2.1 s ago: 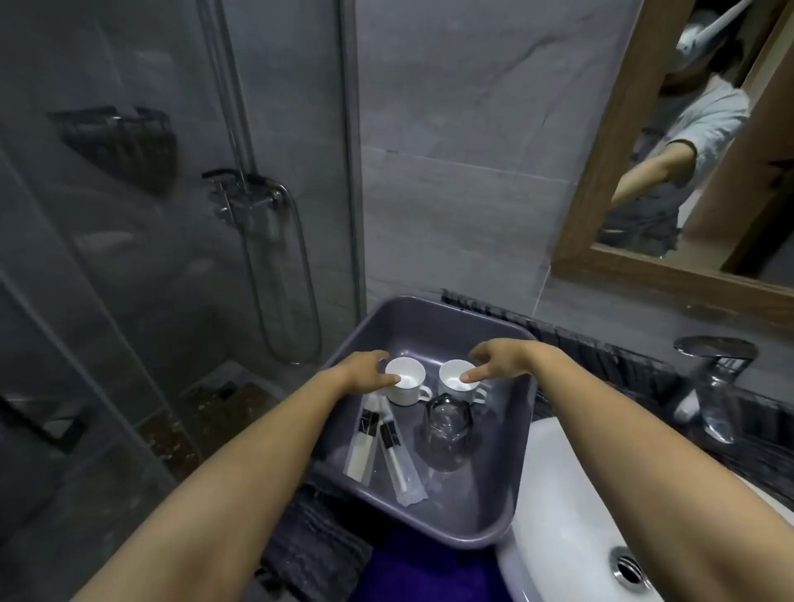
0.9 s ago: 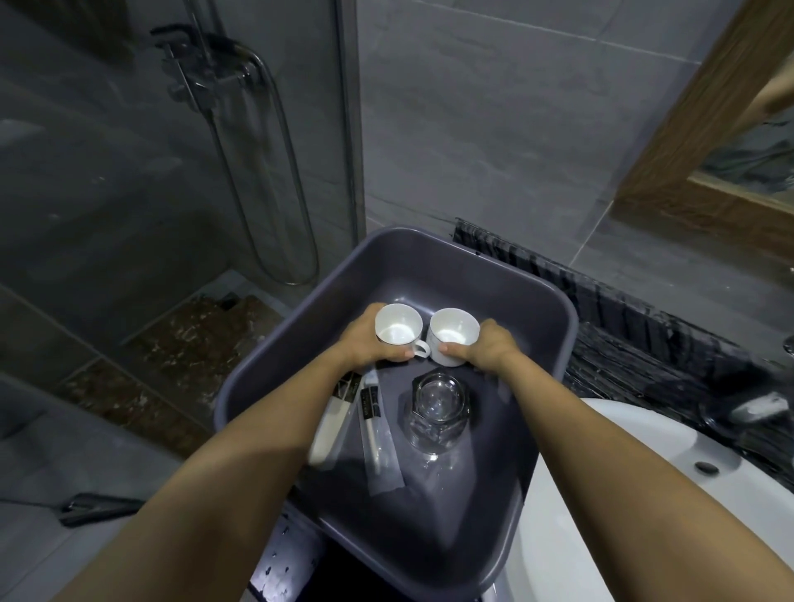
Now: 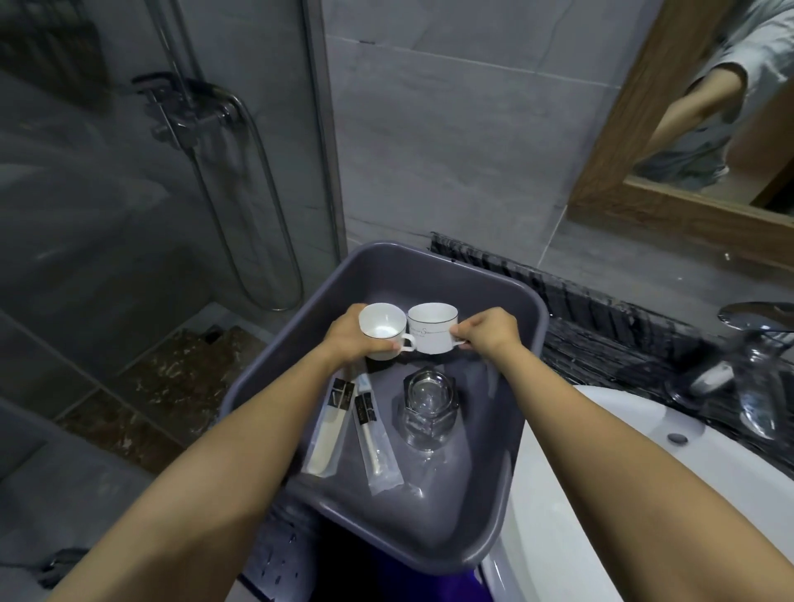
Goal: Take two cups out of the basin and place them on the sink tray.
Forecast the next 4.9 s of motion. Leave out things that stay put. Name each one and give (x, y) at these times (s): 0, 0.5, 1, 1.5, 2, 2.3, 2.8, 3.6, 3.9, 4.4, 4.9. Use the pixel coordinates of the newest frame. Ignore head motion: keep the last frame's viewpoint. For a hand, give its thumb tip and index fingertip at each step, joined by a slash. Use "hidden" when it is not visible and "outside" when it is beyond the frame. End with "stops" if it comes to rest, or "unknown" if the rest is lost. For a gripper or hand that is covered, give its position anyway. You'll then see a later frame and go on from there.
white cup: (382, 328) (420, 286) (580, 323) outside outside outside outside outside outside outside outside
white cup: (433, 326) (508, 283) (749, 339) outside outside outside outside outside outside outside outside
left hand: (402, 345)/(379, 316) (451, 327)/(431, 297) (687, 421)/(640, 343) outside outside outside outside outside outside outside outside
right hand: (452, 335)/(455, 339) (547, 300)/(549, 303) outside outside outside outside outside outside outside outside outside

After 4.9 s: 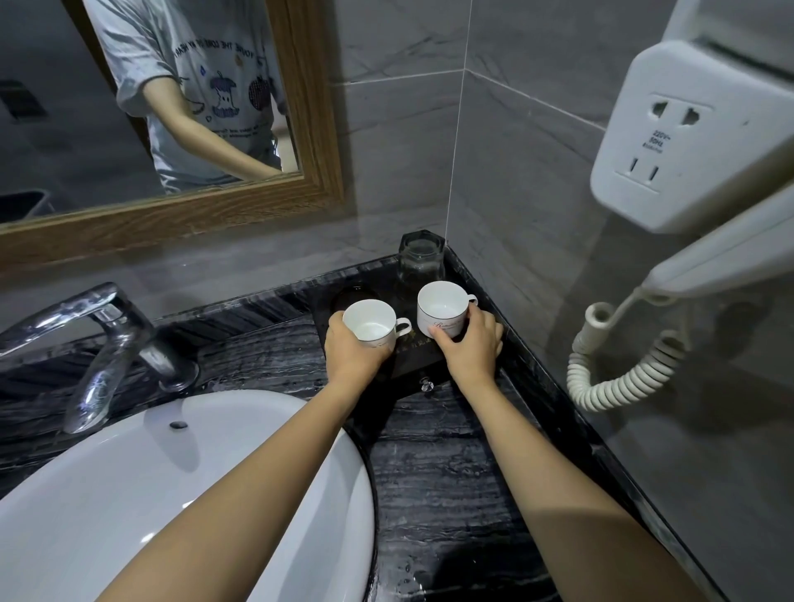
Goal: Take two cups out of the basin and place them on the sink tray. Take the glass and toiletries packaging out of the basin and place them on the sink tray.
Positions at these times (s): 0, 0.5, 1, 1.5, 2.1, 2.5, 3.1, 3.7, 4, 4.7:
white cup: (442, 308) (438, 305) (439, 307) (421, 315) stops
left hand: (400, 332)/(351, 313) (397, 338)/(347, 312) (394, 348)/(334, 310) (302, 430)/(289, 411) outside outside outside outside outside outside
right hand: (433, 325)/(470, 301) (428, 323)/(468, 298) (430, 329)/(469, 307) (375, 434)/(405, 406) outside outside outside outside outside outside

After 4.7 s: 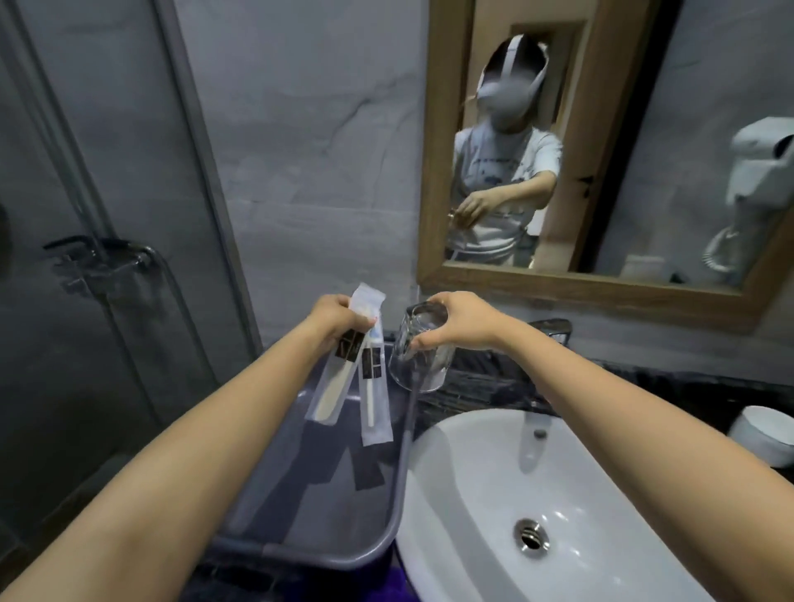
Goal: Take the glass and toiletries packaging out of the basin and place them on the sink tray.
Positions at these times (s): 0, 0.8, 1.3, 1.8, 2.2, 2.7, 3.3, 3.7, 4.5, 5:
clear faceted glass: (422, 348) outside outside (745, 378) (736, 380) (745, 379) stops
wrapped comb packet: (340, 366) (686, 363) (707, 375) (690, 387) (680, 392) (672, 393) (684, 397) (706, 392) (740, 443) (725, 450)
wrapped toothbrush packet: (373, 376) (718, 382) (730, 395) (714, 410) (703, 414) (695, 415) (708, 421) (730, 417) (770, 468) (754, 474)
left hand: (376, 327)/(371, 318) (705, 321)/(682, 311) (704, 339)/(683, 331) (691, 360)/(672, 352) (681, 366)/(664, 359) (673, 370)/(657, 362) (687, 372)/(668, 366) (717, 363)/(694, 355) (741, 409)/(723, 399) (713, 413)/(705, 405)
right hand: (412, 343)/(427, 313) outside (793, 344)/outside (733, 373)/(753, 370) (724, 378)/(738, 377) (725, 380)/(762, 382) (727, 379)/(762, 363) (770, 380)/outside outside outside

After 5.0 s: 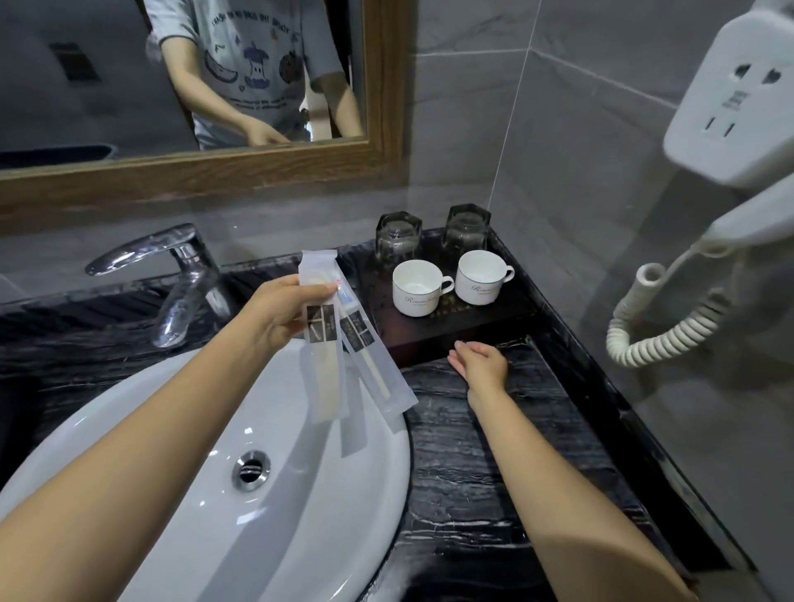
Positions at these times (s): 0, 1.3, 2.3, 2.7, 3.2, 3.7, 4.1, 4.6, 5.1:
wrapped comb packet: (323, 339) (321, 340) (400, 398) (418, 390) (399, 379) (387, 373) (397, 371) (422, 370) (446, 373)
wrapped toothbrush packet: (367, 346) (361, 362) (451, 447) (491, 434) (537, 405) (497, 378) (503, 378) (496, 356) (496, 356)
dark wooden drawer with knob: (458, 344) (484, 391) (505, 441) (504, 434) stops
left hand: (338, 292)/(334, 285) (341, 293)/(344, 284) (415, 344)/(415, 334) (430, 333)/(431, 326) (400, 323)/(403, 321) (389, 320)/(392, 319) (400, 321)/(402, 320) (422, 318)/(426, 319) (421, 327)/(424, 319)
right hand: (455, 347)/(462, 346) (502, 405)/(509, 406) (495, 418)/(489, 411) (474, 386)/(470, 377) (518, 381)/(519, 379) (490, 378)/(495, 375) (503, 394)/(511, 383) (444, 357)/(436, 367) (453, 378)/(449, 371)

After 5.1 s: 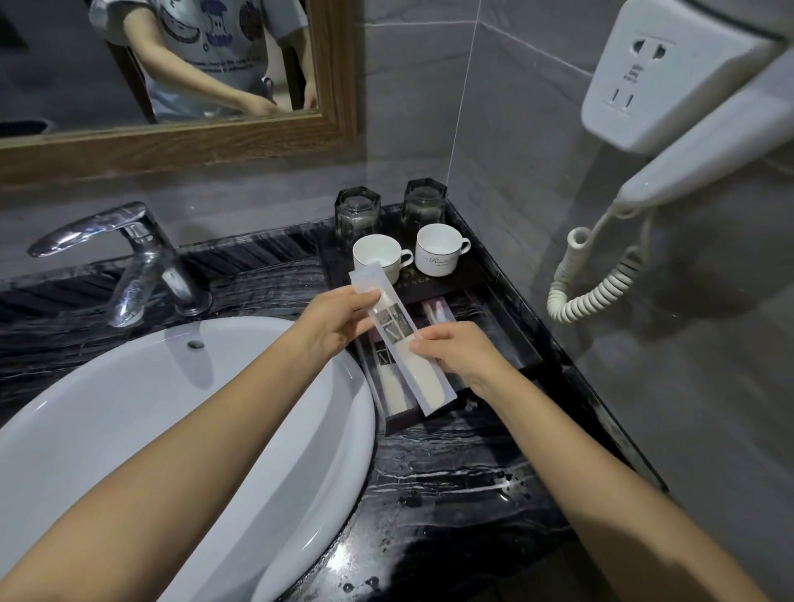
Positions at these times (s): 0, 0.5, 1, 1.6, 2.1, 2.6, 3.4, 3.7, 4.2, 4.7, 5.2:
wrapped comb packet: (403, 339) (433, 349) (422, 345) (417, 348) (419, 349) (416, 348) (418, 337) (418, 337) (418, 337) hidden hidden
dark wooden drawer with knob: (463, 393) (463, 393) (463, 393) (463, 393) (463, 393) (463, 393) (459, 387) (457, 382) (440, 347) (425, 308) (418, 310)
left hand: (379, 298)/(381, 290) (367, 297)/(363, 289) (380, 320)/(364, 288) (380, 327)/(364, 290) (381, 328)/(363, 290) (380, 330)/(364, 290) (383, 325)/(363, 288) (384, 322)/(363, 289) (388, 320)/(364, 289) (386, 325)/(364, 288) (383, 331)/(363, 291)
right hand: (410, 344)/(407, 338) (441, 352)/(442, 350) (430, 345)/(431, 347) (442, 360)/(441, 360) (440, 357)/(433, 350) (425, 367)/(421, 350) (472, 394)/(492, 389) (461, 389)/(472, 385) (441, 350)/(455, 343) (424, 317)/(431, 312) (421, 318)/(431, 309)

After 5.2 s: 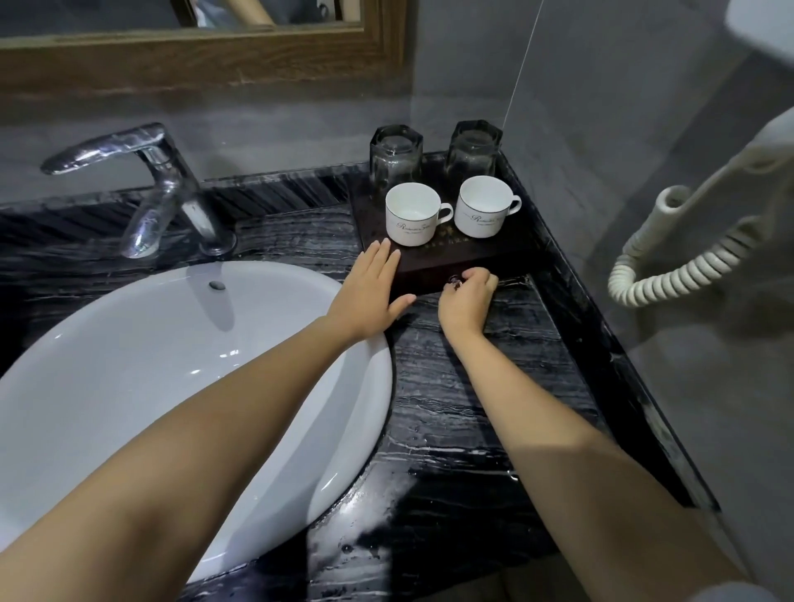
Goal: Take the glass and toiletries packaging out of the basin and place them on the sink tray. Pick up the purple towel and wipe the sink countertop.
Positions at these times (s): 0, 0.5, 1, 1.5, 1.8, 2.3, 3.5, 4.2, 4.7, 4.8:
purple towel: hidden outside outside outside outside outside (244, 461) (532, 350) (515, 358) (507, 356)
left hand: (411, 292)/(393, 246) (305, 369)/(299, 326) outside/(23, 541) outside outside outside (178, 415)/(223, 380) (487, 326)/(508, 312) (431, 343)/(440, 321) (402, 340)/(410, 322)
right hand: (454, 282)/(467, 273) (356, 347)/(412, 308) (27, 593)/(124, 512) outside outside outside (281, 418)/(287, 395) (555, 329)/(548, 311) (520, 390)/(536, 364) (503, 385)/(508, 345)

